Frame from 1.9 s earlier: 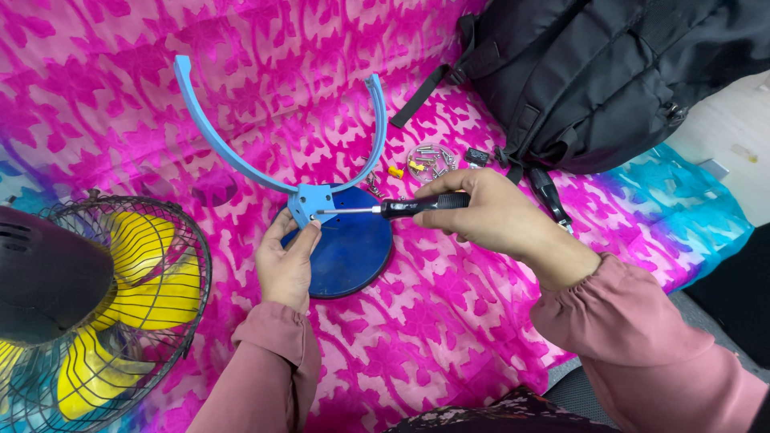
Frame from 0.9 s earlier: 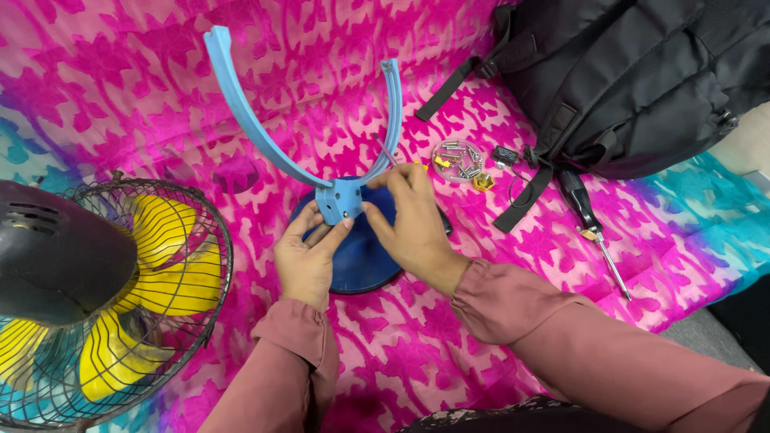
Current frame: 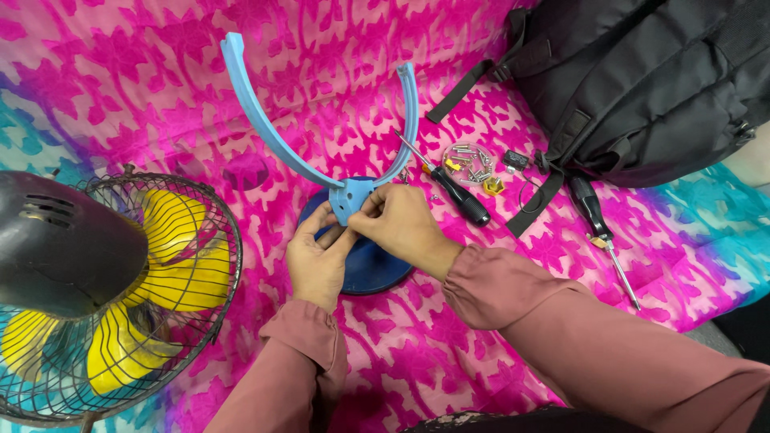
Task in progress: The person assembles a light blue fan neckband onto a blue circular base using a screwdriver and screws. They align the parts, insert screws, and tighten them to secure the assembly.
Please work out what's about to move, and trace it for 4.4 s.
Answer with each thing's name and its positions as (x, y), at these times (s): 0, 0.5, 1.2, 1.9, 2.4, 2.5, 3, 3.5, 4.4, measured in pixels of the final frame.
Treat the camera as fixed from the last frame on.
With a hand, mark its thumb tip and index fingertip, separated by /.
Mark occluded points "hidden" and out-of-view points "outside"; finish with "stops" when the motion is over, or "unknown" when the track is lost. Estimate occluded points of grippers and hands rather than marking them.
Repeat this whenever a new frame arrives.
light blue U-shaped fan neckband: (350, 195) (340, 194) (344, 196) (354, 168) (379, 161) (384, 159) (392, 147) (378, 151) (370, 150)
silver screw: (355, 206) (357, 193) (347, 201) (384, 179) hidden hidden hidden hidden hidden
left hand: (357, 226)/(339, 199) (341, 218)/(334, 198) (335, 219)/(334, 202) (354, 203)/(333, 160) (382, 215)/(390, 212) (387, 218)/(396, 212) (395, 203)/(357, 167) (386, 194)/(347, 152) (378, 195)/(352, 157)
right hand: (354, 219)/(367, 217) (361, 211)/(370, 200) (363, 201)/(353, 196) (403, 165)/(389, 174) (401, 160)/(391, 164) (406, 166)/(398, 167) (413, 154)/(400, 149) (400, 156)/(387, 149) (391, 148)/(379, 146)

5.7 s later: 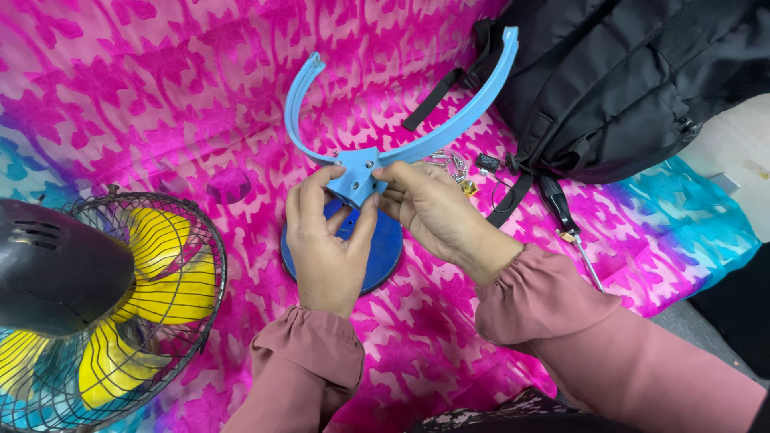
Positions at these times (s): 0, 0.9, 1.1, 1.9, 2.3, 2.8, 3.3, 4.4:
light blue U-shaped fan neckband: (355, 167) (363, 157) (364, 155) (370, 158) (368, 160) (373, 161) (372, 164) (340, 120)
silver screw: hidden (377, 173) (378, 176) (379, 183) (379, 174) (401, 155) (386, 189) (411, 115)
left hand: (373, 203)/(342, 168) (378, 187)/(348, 153) (378, 184)/(348, 154) (385, 191)/(357, 163) (385, 192)/(352, 161) (385, 197)/(362, 161) (383, 194)/(360, 181) (342, 169)/(309, 135)
right hand: (385, 168)/(371, 171) (398, 174)/(386, 162) (394, 176)/(384, 161) (391, 181)/(380, 176) (395, 174)/(388, 168) (400, 177)/(400, 148) (393, 187)/(406, 162) (438, 133)/(425, 115)

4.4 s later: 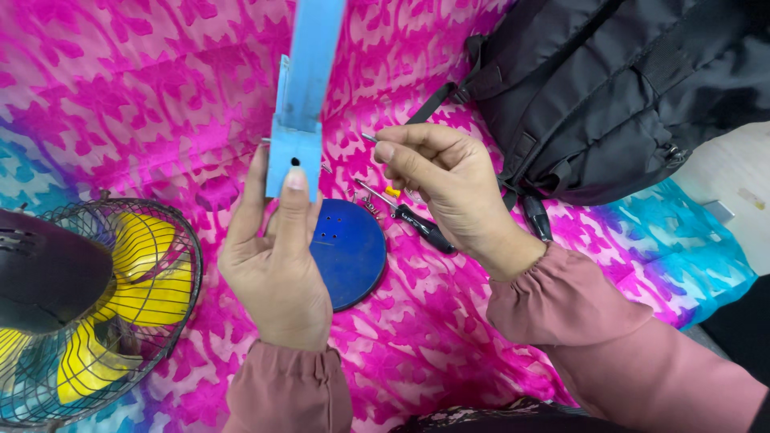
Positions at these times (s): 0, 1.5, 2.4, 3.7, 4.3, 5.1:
light blue U-shaped fan neckband: (296, 142) (313, 216) (392, 225) (302, 218) (316, 232) (313, 232)
silver screw: (369, 137) hidden hidden hidden hidden (388, 219)
left hand: (294, 189)/(269, 155) (313, 242)/(289, 229) (290, 164)/(298, 161) (289, 230)/(301, 220) (318, 251)/(321, 241) (315, 250)/(319, 240)
right hand: (394, 154)/(384, 137) (319, 197)/(332, 176) (438, 178)/(422, 178) (410, 204)/(404, 196) (424, 213)/(419, 206) (405, 231)/(396, 221)

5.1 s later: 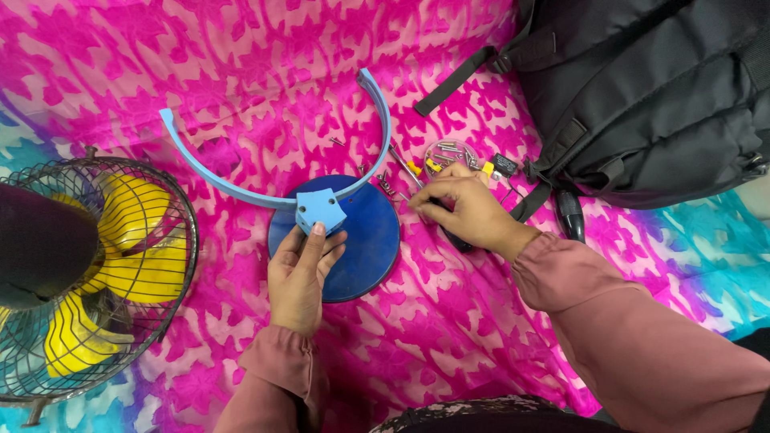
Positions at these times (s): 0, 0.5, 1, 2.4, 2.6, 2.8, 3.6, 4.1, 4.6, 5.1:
silver screw: (402, 201) (400, 225) (400, 225) hidden hidden hidden hidden hidden hidden hidden
silver screw: hidden hidden hidden (385, 170) (339, 209) (319, 231) hidden hidden hidden hidden
left hand: (318, 228)/(324, 215) (319, 230)/(326, 216) (319, 230)/(325, 217) (313, 236)/(314, 210) (313, 238)/(314, 210) (315, 239)/(311, 210) (320, 242)/(317, 212) (324, 239)/(312, 209) (332, 243)/(327, 215) (331, 243)/(327, 214)
right hand: (419, 214)/(411, 201) (456, 173)/(454, 163) (443, 159)/(446, 156) (397, 176)/(393, 170) (352, 211)/(347, 206) (331, 228)/(325, 227) (324, 241)/(321, 233) (331, 240)/(327, 230) (335, 234)/(334, 226) (334, 240)/(334, 233)

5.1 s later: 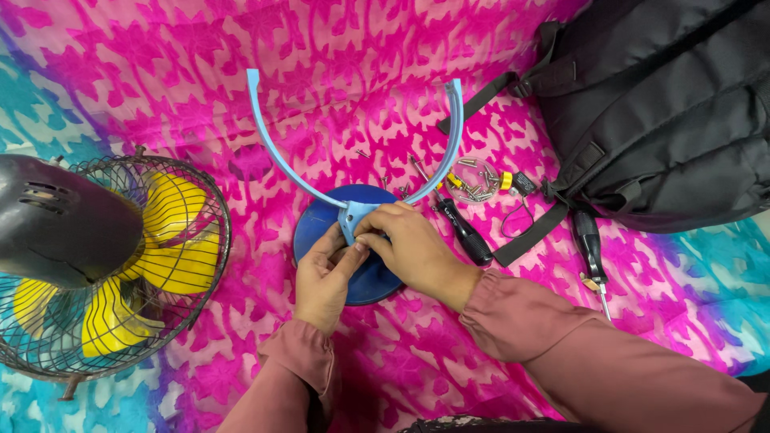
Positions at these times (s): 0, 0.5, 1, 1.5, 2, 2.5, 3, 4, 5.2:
light blue U-shaped fan neckband: (356, 214) (364, 219) (363, 221) (373, 218) (370, 215) (360, 214) (361, 215) (363, 209) (329, 210)
black-handled screwdriver: (449, 212) (449, 212) (449, 212) (449, 212) (449, 212) (449, 212) (449, 212) (458, 210) (481, 213)
left hand: (361, 244)/(356, 216) (362, 249)/(354, 216) (363, 253)/(354, 219) (361, 247)/(361, 225) (361, 242)/(364, 227) (362, 245)/(361, 225) (364, 247)/(363, 225) (356, 236)/(360, 225) (327, 233)/(312, 209)
right hand: (364, 240)/(364, 234) (362, 245)/(385, 188) (364, 249)/(365, 200) (368, 244)/(374, 195) (368, 236)/(381, 206) (363, 243)/(374, 237) (365, 247)/(376, 240) (429, 197)/(433, 198) (477, 205)/(480, 232)

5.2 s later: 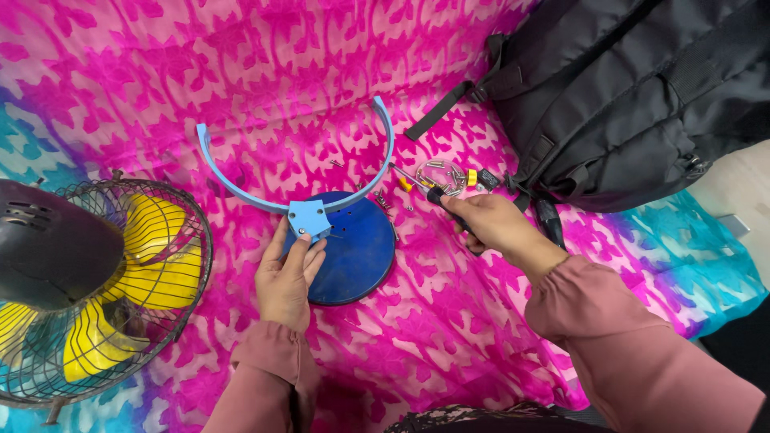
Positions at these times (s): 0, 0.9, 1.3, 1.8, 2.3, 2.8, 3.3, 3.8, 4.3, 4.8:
black-handled screwdriver: (442, 200) (454, 231) (452, 214) (449, 218) (424, 227) (424, 225) (437, 225) (416, 216) (398, 240) (377, 265)
left hand: (306, 237)/(290, 216) (308, 239)/(294, 216) (310, 236)/(294, 215) (311, 237)/(294, 216) (307, 241)/(293, 217) (304, 243)/(291, 218) (306, 242)/(291, 218) (303, 247)/(292, 232) (305, 243)/(297, 225) (307, 240)/(301, 222)
right hand: (446, 199)/(453, 225) (436, 216)/(442, 221) (430, 193)/(423, 168) (419, 201)/(428, 140) (419, 202)/(399, 212) (393, 213)/(380, 182) (409, 189)/(396, 206) (413, 202)/(405, 200) (386, 255)/(373, 234) (379, 282)/(359, 250)

